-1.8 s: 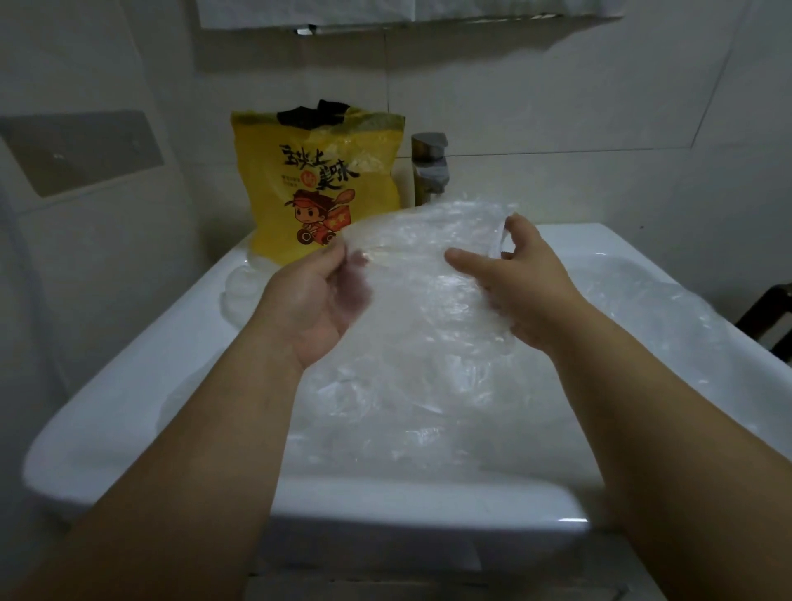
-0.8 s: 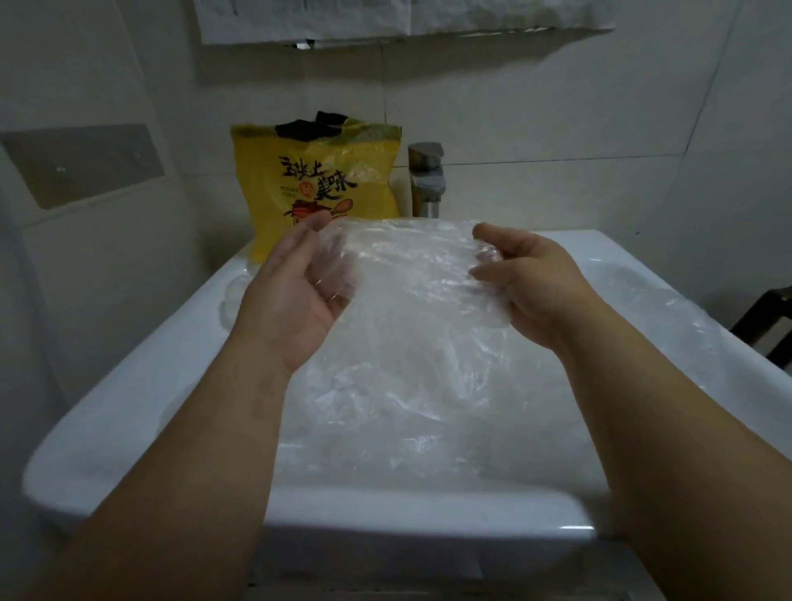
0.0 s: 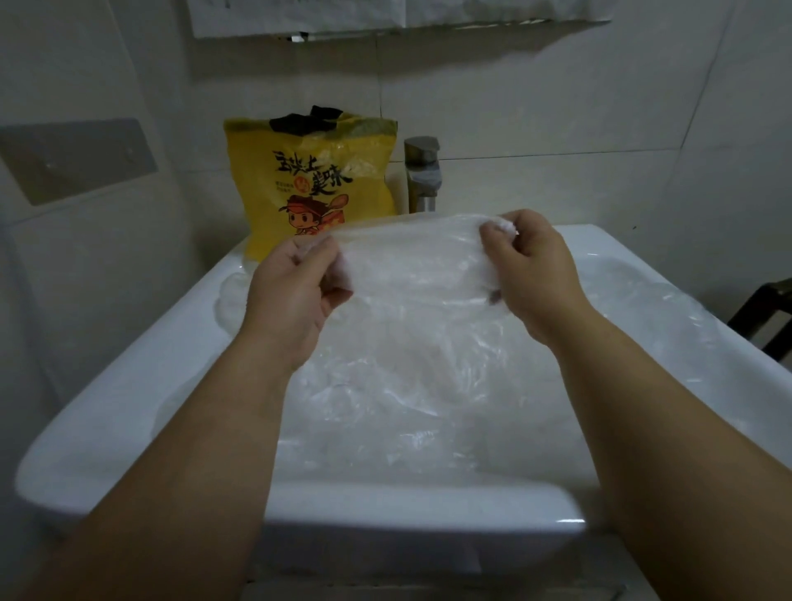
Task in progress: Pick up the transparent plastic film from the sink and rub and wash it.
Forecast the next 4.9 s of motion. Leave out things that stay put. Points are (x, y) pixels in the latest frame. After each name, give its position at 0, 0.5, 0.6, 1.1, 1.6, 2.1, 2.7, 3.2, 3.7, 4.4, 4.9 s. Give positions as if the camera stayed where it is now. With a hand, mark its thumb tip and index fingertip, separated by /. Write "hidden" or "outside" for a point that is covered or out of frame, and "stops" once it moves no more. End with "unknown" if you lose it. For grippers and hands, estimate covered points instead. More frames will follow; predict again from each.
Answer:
transparent plastic film: (417, 258) (429, 280) (434, 284) (424, 245) (435, 233) (481, 215) (406, 297) (367, 301) (369, 277) (420, 272) (389, 284)
left hand: (334, 241)/(333, 244) (402, 279)/(364, 219) (424, 331)/(410, 305) (422, 293)/(403, 279) (418, 297)/(414, 278) (434, 319)/(433, 322) (417, 304)/(414, 299) (376, 283)/(389, 285) (386, 300)/(386, 284) (410, 275)/(421, 270) (372, 259)/(380, 249)
right hand: (486, 215)/(484, 222) (449, 244)/(468, 199) (453, 234)/(475, 193) (432, 242)/(419, 239) (431, 239)/(413, 244) (409, 245)/(383, 264) (415, 256)/(394, 267) (419, 279)/(423, 198) (368, 302)/(362, 308) (417, 257)/(426, 246) (395, 293)/(387, 285)

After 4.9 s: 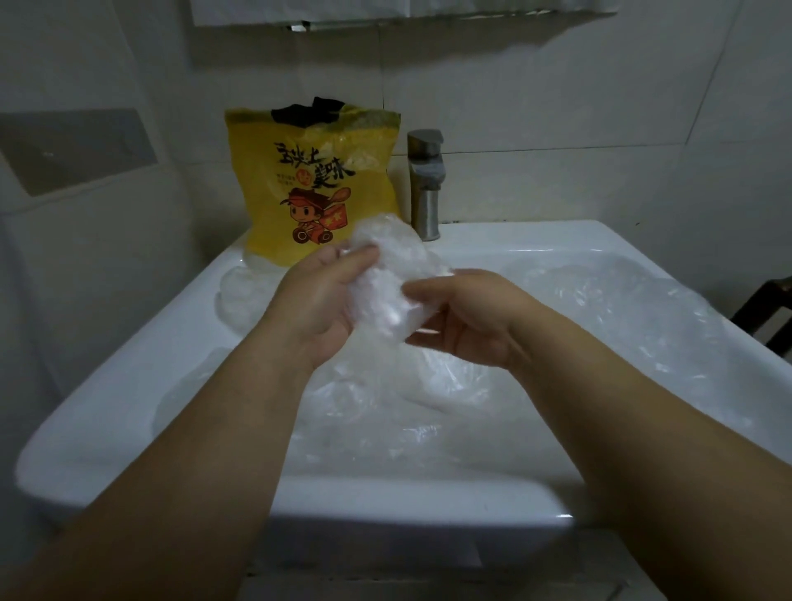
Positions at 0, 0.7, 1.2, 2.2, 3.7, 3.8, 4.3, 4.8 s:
transparent plastic film: (392, 278) (421, 276) (426, 277) (408, 270) (407, 264) (400, 263) (346, 248) (383, 264)
left hand: (375, 253)/(383, 243) (389, 285)/(399, 266) (385, 283)/(397, 278) (402, 268)/(384, 243) (379, 244)/(374, 246) (374, 239)/(372, 243) (415, 244)/(440, 267) (372, 233)/(367, 248)
right hand: (398, 287)/(390, 280) (447, 278)/(429, 259) (455, 267)/(432, 258) (425, 273)/(416, 260) (436, 261)/(429, 268) (434, 269)/(425, 275) (393, 270)/(386, 296) (416, 263)/(410, 280)

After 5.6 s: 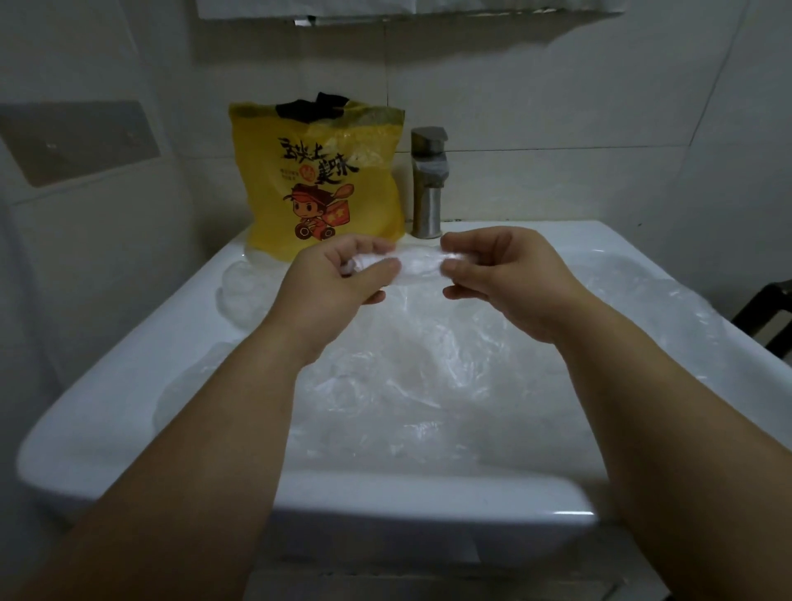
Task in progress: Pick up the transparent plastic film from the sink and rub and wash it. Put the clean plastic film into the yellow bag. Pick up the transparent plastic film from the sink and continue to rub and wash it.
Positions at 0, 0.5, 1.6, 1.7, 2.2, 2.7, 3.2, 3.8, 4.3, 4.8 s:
transparent plastic film: (415, 261) (413, 267) (372, 260) (374, 262) (387, 205) (290, 30) hidden hidden hidden hidden
transparent plastic film: hidden hidden hidden hidden hidden hidden hidden hidden (399, 295) (424, 266)
left hand: (396, 258)/(400, 246) (395, 264)/(391, 261) (362, 213)/(379, 238) (362, 216)/(357, 239) (349, 181)/(353, 185) outside/(253, 3) (301, 35)/(302, 90) (358, 238)/(364, 257) (363, 286)/(363, 309) (386, 247)/(392, 244)
right hand: (439, 262)/(433, 237) (443, 257)/(438, 250) (405, 269)/(400, 289) (406, 271)/(407, 295) (427, 200)/(425, 220) (408, 72)/(405, 72) (383, 71)/(378, 70) (394, 261)/(392, 263) (439, 250)/(426, 243) (463, 207)/(441, 224)

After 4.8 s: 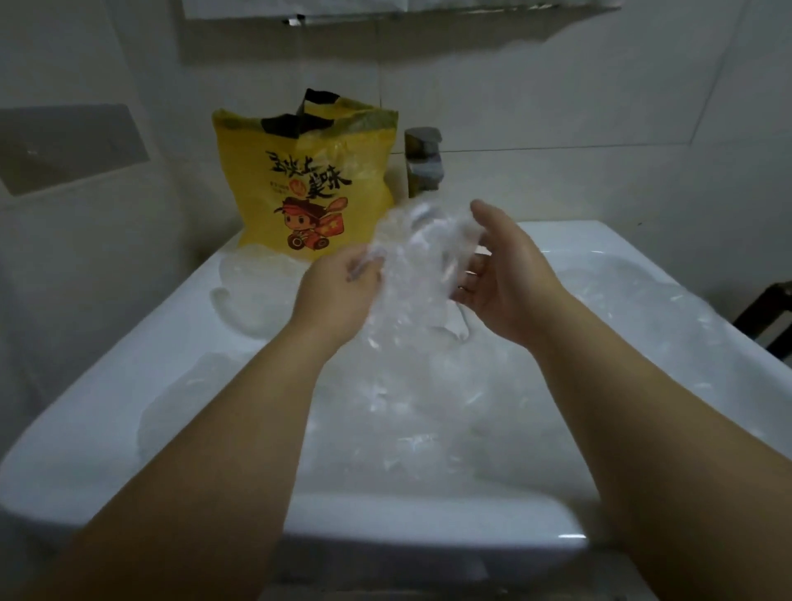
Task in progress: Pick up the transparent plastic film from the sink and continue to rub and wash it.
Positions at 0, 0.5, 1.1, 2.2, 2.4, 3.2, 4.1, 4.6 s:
transparent plastic film: (418, 273) (437, 269) (416, 279) (409, 257) (417, 265) (421, 276) (421, 280) (421, 268)
left hand: (379, 254)/(386, 250) (378, 285)/(385, 235) (408, 273)/(405, 273) (347, 249)/(361, 234) (363, 255)/(375, 251) (412, 268)/(396, 252) (360, 215)/(382, 228) (366, 275)/(323, 186)
right hand: (457, 213)/(435, 229) (446, 255)/(439, 259) (445, 273)/(426, 269) (462, 246)/(459, 260) (463, 248)/(448, 251) (446, 264)/(440, 257) (479, 226)/(457, 241) (490, 240)/(501, 198)

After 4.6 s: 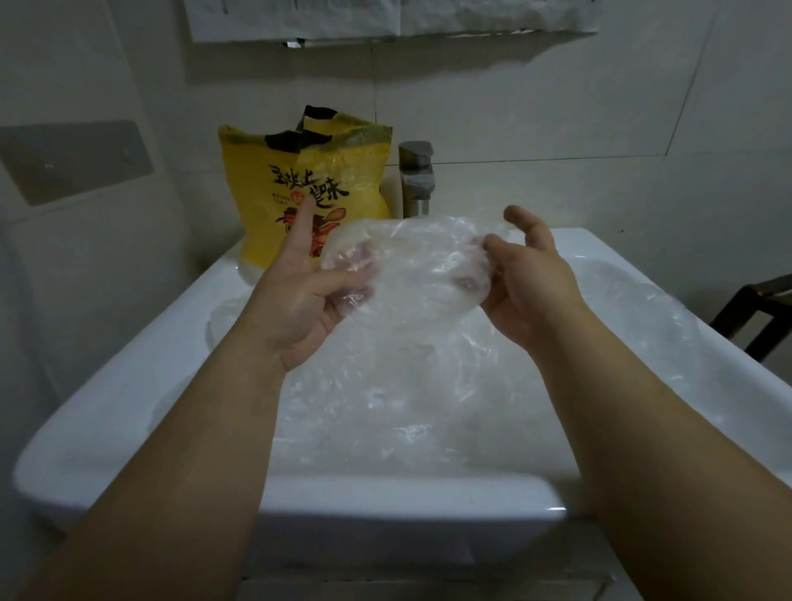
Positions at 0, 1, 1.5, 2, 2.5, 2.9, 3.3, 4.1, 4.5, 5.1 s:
transparent plastic film: (415, 270) (408, 258) (409, 287) (443, 265) (421, 255) (426, 266) (452, 262) (442, 251) (444, 288) (398, 323)
left hand: (363, 276)/(323, 195) (331, 241)/(336, 231) (364, 233)/(332, 190) (438, 317)/(423, 291) (426, 284)/(413, 265) (438, 322)/(438, 287) (434, 298)/(434, 298) (435, 319)/(436, 316) (431, 348)/(429, 333) (398, 277)/(405, 276)
right hand: (478, 243)/(487, 205) (471, 231)/(461, 229) (439, 249)/(450, 239) (459, 202)/(438, 222) (463, 230)/(440, 238) (457, 223)/(418, 234) (489, 224)/(473, 221) (405, 252)/(379, 274) (448, 228)/(417, 242) (412, 275)/(400, 288)

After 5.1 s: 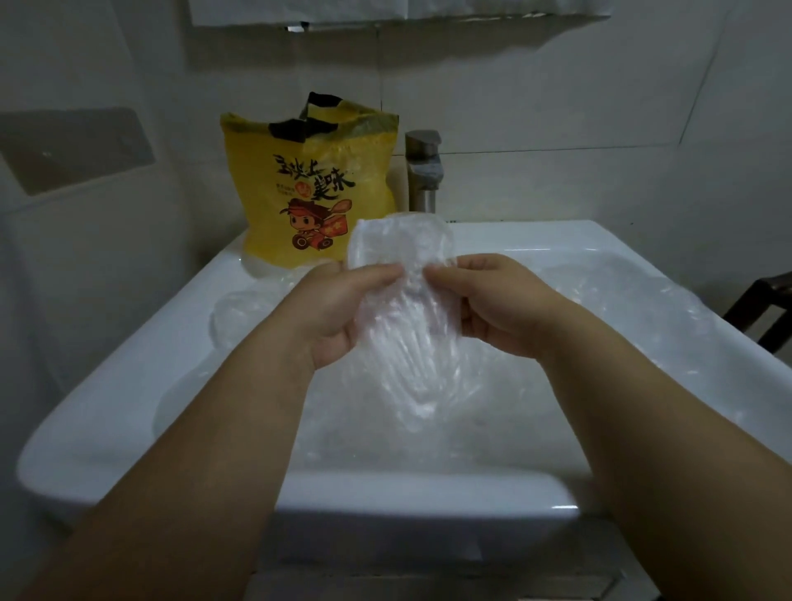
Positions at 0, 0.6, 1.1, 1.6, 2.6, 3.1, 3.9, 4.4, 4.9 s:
transparent plastic film: (406, 316) (408, 325) (397, 336) (380, 307) (425, 291) (406, 266) (423, 289) (422, 284) (417, 289)
left hand: (407, 269)/(413, 268) (396, 254)/(410, 260) (408, 246)/(412, 259) (364, 261)/(380, 264) (404, 281)/(440, 265) (381, 244)/(390, 246) (391, 279)/(412, 267) (367, 282)/(397, 280) (375, 273)/(409, 277)
right hand: (421, 267)/(408, 280) (414, 264)/(423, 225) (404, 269)/(404, 302) (395, 334)/(373, 223) (401, 271)/(446, 234) (397, 280)/(396, 280) (433, 275)/(417, 256) (451, 265)/(424, 252) (427, 270)/(420, 281)

